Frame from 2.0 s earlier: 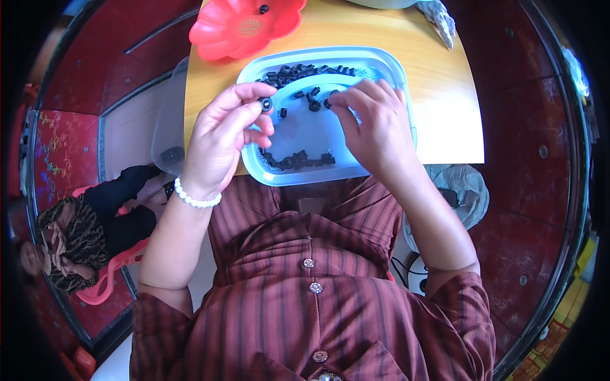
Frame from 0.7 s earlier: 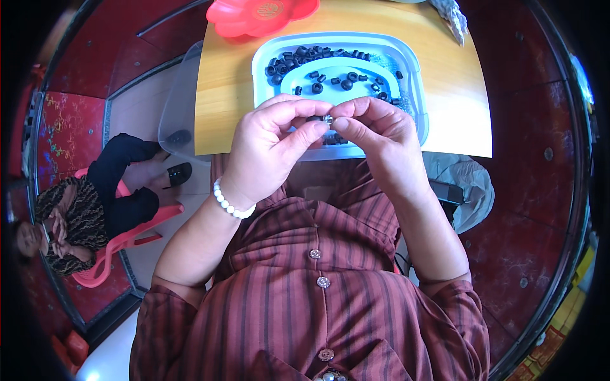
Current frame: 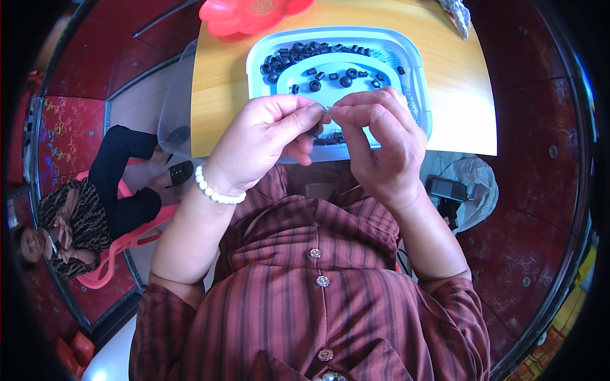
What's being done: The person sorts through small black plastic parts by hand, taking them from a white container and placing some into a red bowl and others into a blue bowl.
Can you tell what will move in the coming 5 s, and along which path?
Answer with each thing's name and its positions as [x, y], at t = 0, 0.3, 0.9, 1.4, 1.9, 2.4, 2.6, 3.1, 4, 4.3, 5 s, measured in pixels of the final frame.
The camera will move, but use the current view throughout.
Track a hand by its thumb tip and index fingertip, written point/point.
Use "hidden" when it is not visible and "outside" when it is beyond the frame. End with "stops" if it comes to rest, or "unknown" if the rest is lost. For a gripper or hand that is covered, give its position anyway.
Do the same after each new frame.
black round cord-lock body: [315, 130] hidden hidden hidden [308, 129] hidden hidden hidden [311, 148] [311, 149] [302, 191]
small metal spring: [326, 110] [332, 100] [327, 105] [330, 103] [326, 111] [324, 102] [325, 102] [344, 95] [325, 144] [323, 146] [294, 150]
left hand: [318, 104]/[329, 116] [320, 103]/[324, 101] [318, 99]/[317, 94] [320, 103]/[318, 97] [310, 100]/[327, 110] [316, 99]/[315, 102] [318, 105]/[313, 100] [316, 112]/[316, 106] [294, 148]/[311, 128] [292, 150]/[310, 129] [287, 185]/[307, 169]
right hand: [350, 112]/[348, 111] [344, 106]/[346, 100] [339, 114]/[343, 106] [344, 105]/[347, 97] [338, 112]/[336, 105] [330, 107]/[330, 108] [334, 99]/[333, 109] [353, 83]/[350, 106] [339, 145]/[341, 140] [341, 150]/[346, 146] [312, 193]/[317, 176]

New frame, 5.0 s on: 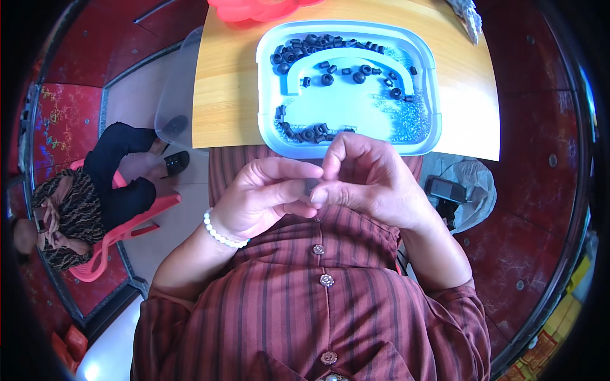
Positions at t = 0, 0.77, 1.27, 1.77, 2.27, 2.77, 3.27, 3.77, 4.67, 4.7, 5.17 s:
black round cord-lock body: [312, 188] [277, 146] [297, 154] [299, 157] [302, 161] [306, 166] [305, 168] [311, 187] [310, 223] [309, 225] [318, 226]
small black plastic plunger: [306, 82] [314, 112] [320, 139] [344, 131] [329, 165] [318, 172] [314, 175] [323, 193] [322, 228] [322, 229] [275, 70]
small metal spring: [306, 144] [277, 147] [299, 156] [301, 159] [306, 160] hidden hidden hidden hidden hidden hidden
left hand: [296, 181]/[318, 164] [257, 149]/[275, 123] [275, 158]/[296, 131] [278, 160]/[299, 133] [279, 167]/[301, 134] [285, 172]/[304, 141] [294, 173]/[303, 140] [302, 195]/[312, 169] [317, 242]/[321, 199] [319, 243]/[322, 200] [328, 240]/[333, 208]
right hand: [325, 190]/[330, 173] [321, 90]/[319, 80] [340, 131]/[329, 121] [360, 120]/[338, 113] [351, 160]/[339, 145] [342, 169]/[333, 158] [336, 173]/[329, 163] [338, 190]/[316, 171] [343, 220]/[313, 207] [342, 221]/[312, 208] [341, 224]/[305, 206]

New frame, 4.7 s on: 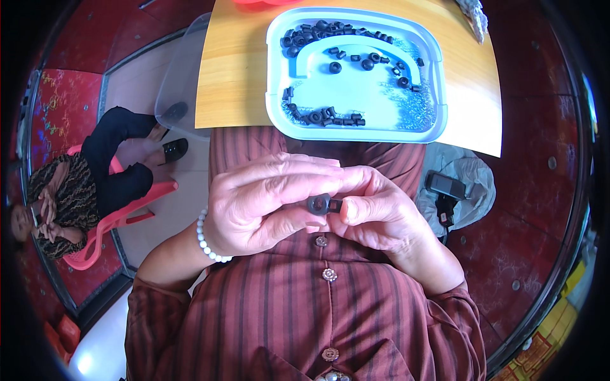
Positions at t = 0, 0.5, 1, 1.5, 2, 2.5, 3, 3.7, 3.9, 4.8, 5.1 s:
black round cord-lock body: [318, 204] [328, 205] outside outside outside outside outside hidden hidden hidden hidden
black round cord-lock body: [335, 68] [335, 68] [335, 68] [335, 68] [325, 70] [313, 118] [351, 132] [329, 132] [307, 117] [313, 123] [313, 128]
small black plastic plunger: [335, 205] [296, 55] outside hidden hidden hidden hidden hidden hidden hidden hidden
small black plastic plunger: [340, 54] [340, 54] [340, 54] [340, 54] [340, 54] [340, 54] [340, 54] [340, 54] [340, 54] [363, 78] [366, 92]
small metal spring: hidden hidden hidden hidden hidden hidden [367, 137] [333, 134] [310, 119] [317, 123] [317, 127]
left hand: [329, 223]/[332, 178] [339, 219]/[343, 187] outside [340, 50]/[342, 40] [326, 78]/[339, 62] [303, 120]/[323, 96] [332, 133]/[352, 107] [308, 130]/[326, 111] [288, 118]/[308, 96] [293, 123]/[312, 104] [294, 132]/[313, 105]
right hand: [353, 200]/[322, 186] [353, 203]/[314, 184] [353, 168]/[347, 158] [402, 129]/[402, 121] [396, 79]/[395, 79] [403, 82]/[398, 75] [393, 138]/[383, 133] [361, 115]/[355, 113] [366, 68]/[364, 61] [365, 84]/[365, 69] [369, 95]/[363, 86]

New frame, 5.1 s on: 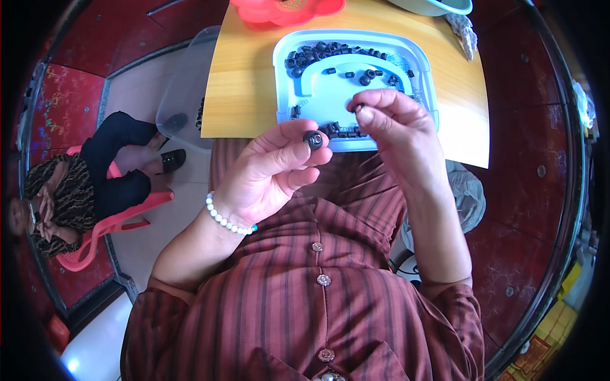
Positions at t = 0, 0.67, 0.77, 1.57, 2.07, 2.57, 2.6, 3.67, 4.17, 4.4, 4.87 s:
black round cord-lock body: [313, 140] [321, 153] [321, 154] [325, 167] [325, 186] [321, 198] [319, 194] [294, 15] stops
black round cord-lock body: [365, 80] [365, 80] [365, 80] [365, 80] [365, 80] [365, 80] [365, 80] [365, 80] [357, 93] [346, 109] [345, 114]
small black plastic plunger: [359, 109] [338, 153] [337, 154] [340, 165] [341, 187] hidden hidden hidden hidden hidden hidden
small metal spring: hidden hidden hidden hidden hidden hidden hidden hidden [390, 101] [380, 101] [366, 102]
left hand: [296, 143]/[313, 120] [307, 158]/[318, 128] [308, 162]/[318, 129] [323, 178]/[328, 147] [330, 197]/[337, 165] [328, 205]/[334, 178] [328, 202]/[333, 176] [359, 56]/[361, 49] [355, 94]/[367, 87] [346, 112]/[357, 96] [361, 103]/[364, 101]
right hand: [362, 112]/[357, 104] [355, 156]/[347, 137] [354, 157]/[345, 139] [356, 168]/[347, 150] [352, 182]/[332, 170] [338, 191]/[318, 183] [334, 190]/[315, 183] [394, 108]/[397, 107] [402, 100]/[398, 91] [393, 96]/[388, 94] [378, 98]/[372, 95]

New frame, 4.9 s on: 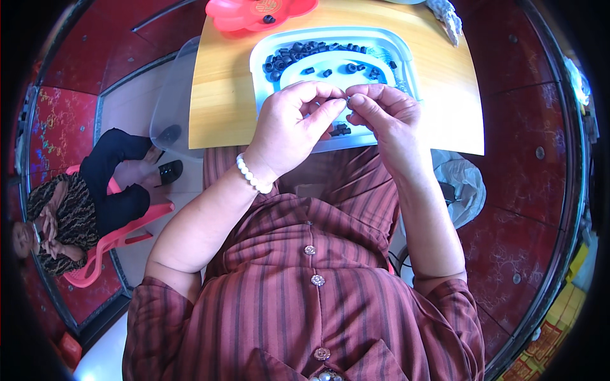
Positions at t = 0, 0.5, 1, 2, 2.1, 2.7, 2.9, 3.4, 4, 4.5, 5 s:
black round cord-lock body: [325, 113] [323, 120] [322, 127] [312, 144] [312, 145] [312, 149] [306, 150] [280, 132] [288, 142] [299, 151] [302, 155]
small black plastic plunger: [327, 72] [327, 72] [327, 72] [327, 72] [327, 72] [327, 72] [327, 72] [327, 85] [327, 103] [318, 155] [315, 155]
small metal spring: [347, 99] [356, 90] [336, 127] hidden hidden [315, 151] [309, 153] [280, 132] [290, 141] [303, 151] hidden
left hand: [341, 100]/[344, 98] [327, 93]/[332, 87] [312, 129]/[327, 106] [303, 145]/[313, 126] [301, 145]/[313, 126] [294, 146]/[308, 128] [288, 146]/[304, 127] [262, 137]/[280, 111] [269, 145]/[287, 120] [277, 155]/[295, 130] [285, 158]/[300, 135]
right hand: [358, 94]/[353, 91] [369, 95]/[367, 87] [356, 131]/[351, 119] [328, 139]/[332, 133] [329, 141]/[331, 133] [331, 144]/[331, 130] [327, 135]/[329, 129] [339, 74]/[338, 70] [338, 106]/[336, 98] [331, 151]/[331, 140] [332, 155]/[327, 144]

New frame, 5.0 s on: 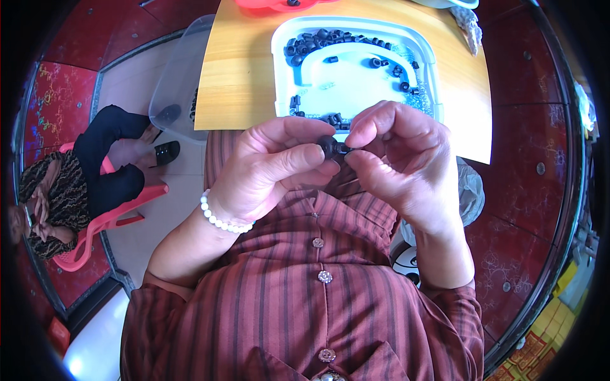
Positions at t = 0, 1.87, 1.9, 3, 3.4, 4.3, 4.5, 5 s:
black round cord-lock body: [327, 148] [328, 165] [330, 166] [322, 228] [324, 205] [342, 198] [345, 200] [338, 193]
small black plastic plunger: [343, 149] [342, 170] [344, 171] hidden hidden hidden [359, 199] hidden
left hand: [310, 149]/[326, 125] [336, 181]/[344, 143] [336, 183]/[344, 144] [339, 238]/[337, 213] [335, 211]/[337, 188] [338, 206]/[357, 179] [332, 205]/[354, 180] [342, 204]/[355, 166]
right hand: [361, 151]/[358, 139] [363, 166]/[339, 152] [363, 168]/[339, 153] [336, 221]/[316, 228] [337, 198]/[318, 202] [363, 193]/[323, 195] [377, 192]/[329, 184] [360, 184]/[350, 183]

